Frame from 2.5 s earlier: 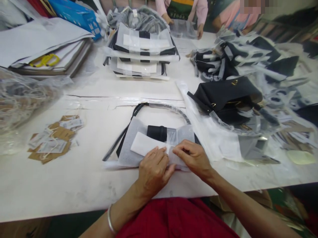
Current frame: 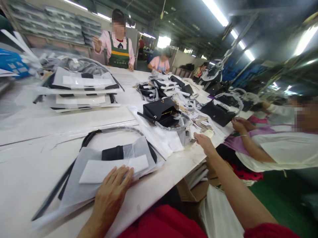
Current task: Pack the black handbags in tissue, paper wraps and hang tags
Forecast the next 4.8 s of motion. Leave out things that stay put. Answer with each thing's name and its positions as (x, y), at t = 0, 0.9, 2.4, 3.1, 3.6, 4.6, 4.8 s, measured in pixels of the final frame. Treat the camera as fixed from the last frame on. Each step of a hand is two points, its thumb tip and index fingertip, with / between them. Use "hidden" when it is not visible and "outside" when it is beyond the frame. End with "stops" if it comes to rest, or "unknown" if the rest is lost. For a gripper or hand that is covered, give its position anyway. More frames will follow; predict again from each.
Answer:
black handbag wrapped in white tissue: (112, 165) (111, 167) (114, 165) (113, 165) (113, 166) (111, 172) (111, 171)
white rectangular foam pad: (115, 169) (115, 170) (118, 168) (116, 169) (119, 172) (116, 176) (116, 175)
translucent paper band: (129, 159) (130, 159) (137, 157) (131, 156) (131, 154) stops
left hand: (125, 180)/(133, 171) (127, 179)/(133, 172) (125, 179)/(131, 171) (122, 181)/(120, 159) (118, 186)/(112, 164) (87, 209)/(85, 181) (81, 205)/(81, 180)
right hand: (194, 132)/(194, 136) (191, 150)/(196, 152) (125, 156)/(126, 148) (129, 181)/(130, 171) (130, 183)/(129, 162) (100, 202)/(102, 178) (94, 200)/(100, 179)

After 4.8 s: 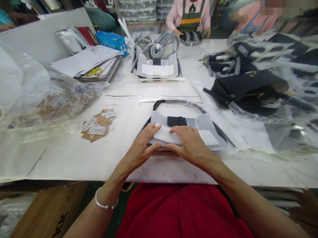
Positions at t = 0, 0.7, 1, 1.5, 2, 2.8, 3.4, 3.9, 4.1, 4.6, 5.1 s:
black handbag wrapped in white tissue: (180, 131) (178, 134) (179, 135) (180, 133) (180, 135) (180, 136) (181, 134) (181, 133) (184, 133) (188, 132) (186, 133)
white rectangular foam pad: (184, 136) (184, 138) (183, 135) (184, 134) (184, 138) (184, 137) (184, 137) (184, 137) (186, 136) (192, 134) (191, 135)
left hand: (159, 144)/(160, 127) (155, 137)/(155, 127) (159, 131)/(155, 125) (156, 127)/(155, 125) (151, 127)/(157, 121) (152, 148)/(160, 140) (155, 141)/(158, 139) (155, 146)/(162, 139) (157, 144)/(162, 139) (156, 146)/(169, 135) (162, 143)/(169, 140)
right hand: (166, 145)/(170, 133) (162, 149)/(166, 132) (172, 135)/(172, 128) (167, 134)/(171, 128) (159, 144)/(163, 133) (161, 155)/(161, 136) (164, 145)/(162, 135) (167, 144)/(163, 136) (164, 145)/(163, 135) (171, 141)/(169, 133) (169, 142)/(167, 138)

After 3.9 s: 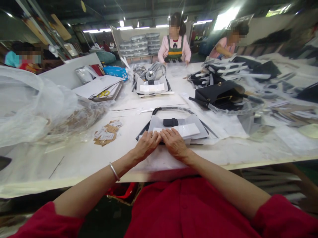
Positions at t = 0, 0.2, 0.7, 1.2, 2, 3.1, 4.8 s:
black handbag wrapped in white tissue: (174, 129) (175, 128) (178, 126) (176, 126) (164, 121) (158, 119) (161, 116)
white rectangular foam pad: (176, 132) (178, 130) (181, 127) (180, 128) hidden hidden hidden
translucent paper band: (183, 128) (183, 128) (183, 128) (183, 128) (163, 125) (158, 121) (159, 119)
translucent paper band: hidden hidden hidden hidden (213, 127) (212, 126) (172, 165)
left hand: (155, 141)/(160, 136) (156, 139)/(160, 135) (155, 139)/(164, 129) (159, 134)/(164, 132) (146, 133)/(143, 122) (143, 133)/(138, 125) (144, 135)/(140, 128)
right hand: (164, 139)/(160, 133) (162, 140)/(160, 132) (166, 134)/(164, 129) (165, 135)/(163, 132) (216, 129)/(215, 130) (218, 128)/(218, 129) (156, 136)/(155, 130)

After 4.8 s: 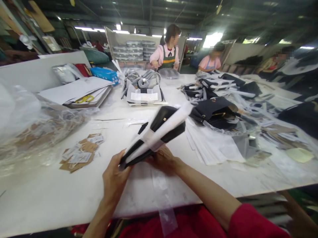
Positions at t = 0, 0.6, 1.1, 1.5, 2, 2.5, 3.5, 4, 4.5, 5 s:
black handbag wrapped in white tissue: (154, 134) (161, 156) (157, 154) (159, 152) (162, 152) (167, 151) (172, 151) (171, 151) (170, 151) (170, 154)
white rectangular foam pad: hidden (164, 160) (160, 156) (162, 155) (166, 155) (170, 153) (171, 149) (172, 149) (172, 150) (172, 155)
translucent paper band: (152, 139) (174, 154) (174, 154) (174, 154) (174, 154) (174, 154) (183, 159) (183, 159) (182, 159) (179, 153)
translucent paper band: (164, 202) (159, 193) (165, 193) (157, 132) (156, 129) (150, 196) (154, 189) (150, 181) (151, 192) (158, 198)
left hand: (131, 161)/(126, 151) (144, 175)/(152, 164) (147, 170)/(153, 160) (145, 169)/(152, 160) (145, 170)/(152, 160) (148, 167)/(153, 157) (144, 165)/(153, 154) (144, 165)/(154, 154) (143, 166)/(153, 154) (147, 170)/(155, 161)
right hand: (146, 159)/(146, 150) (159, 139)/(157, 139) (149, 137)/(150, 130) (156, 130)/(157, 125) (155, 132)/(155, 118) (157, 169)/(146, 160) (163, 205)/(160, 204) (141, 199)/(143, 201) (153, 204)/(152, 210) (159, 176)/(158, 177)

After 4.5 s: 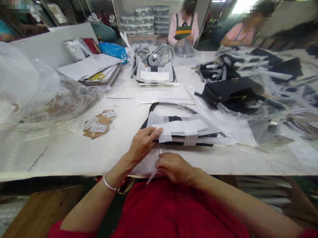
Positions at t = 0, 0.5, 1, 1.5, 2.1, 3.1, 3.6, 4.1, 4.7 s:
white rectangular foam pad: (180, 127) (180, 131) (179, 131) (179, 133) (178, 134) (178, 134) (179, 134) (174, 132) (175, 132)
translucent paper band: (158, 161) (164, 164) (164, 166) (164, 166) (164, 166) (165, 169) (167, 156) (166, 134) (167, 133)
left hand: (151, 139)/(161, 130) (155, 143)/(163, 135) (155, 143)/(161, 134) (155, 146)/(162, 136) (158, 144)/(163, 140) (161, 143)/(163, 144) (160, 146)/(164, 146) (162, 140)/(160, 143) (162, 137)/(161, 137)
right hand: (160, 168)/(158, 172) (166, 146)/(165, 147) (163, 141)/(161, 142) (164, 140)/(164, 143) (165, 146)/(162, 145) (170, 177)/(161, 173) (172, 156)/(163, 159) (164, 131)/(168, 136) (165, 132)/(168, 131)

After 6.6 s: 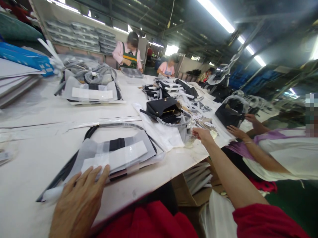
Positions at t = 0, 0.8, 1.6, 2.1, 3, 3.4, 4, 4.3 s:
black handbag wrapped in white tissue: (112, 156) (114, 157) (110, 159) (111, 157) (117, 155) (120, 155) (119, 157) (117, 156)
left hand: (94, 187)/(108, 169) (95, 185)/(107, 169) (98, 185)/(106, 169) (96, 184)/(106, 169) (102, 155)/(101, 144) (98, 151)/(99, 145) (97, 177)/(96, 157) (96, 168)/(96, 154)

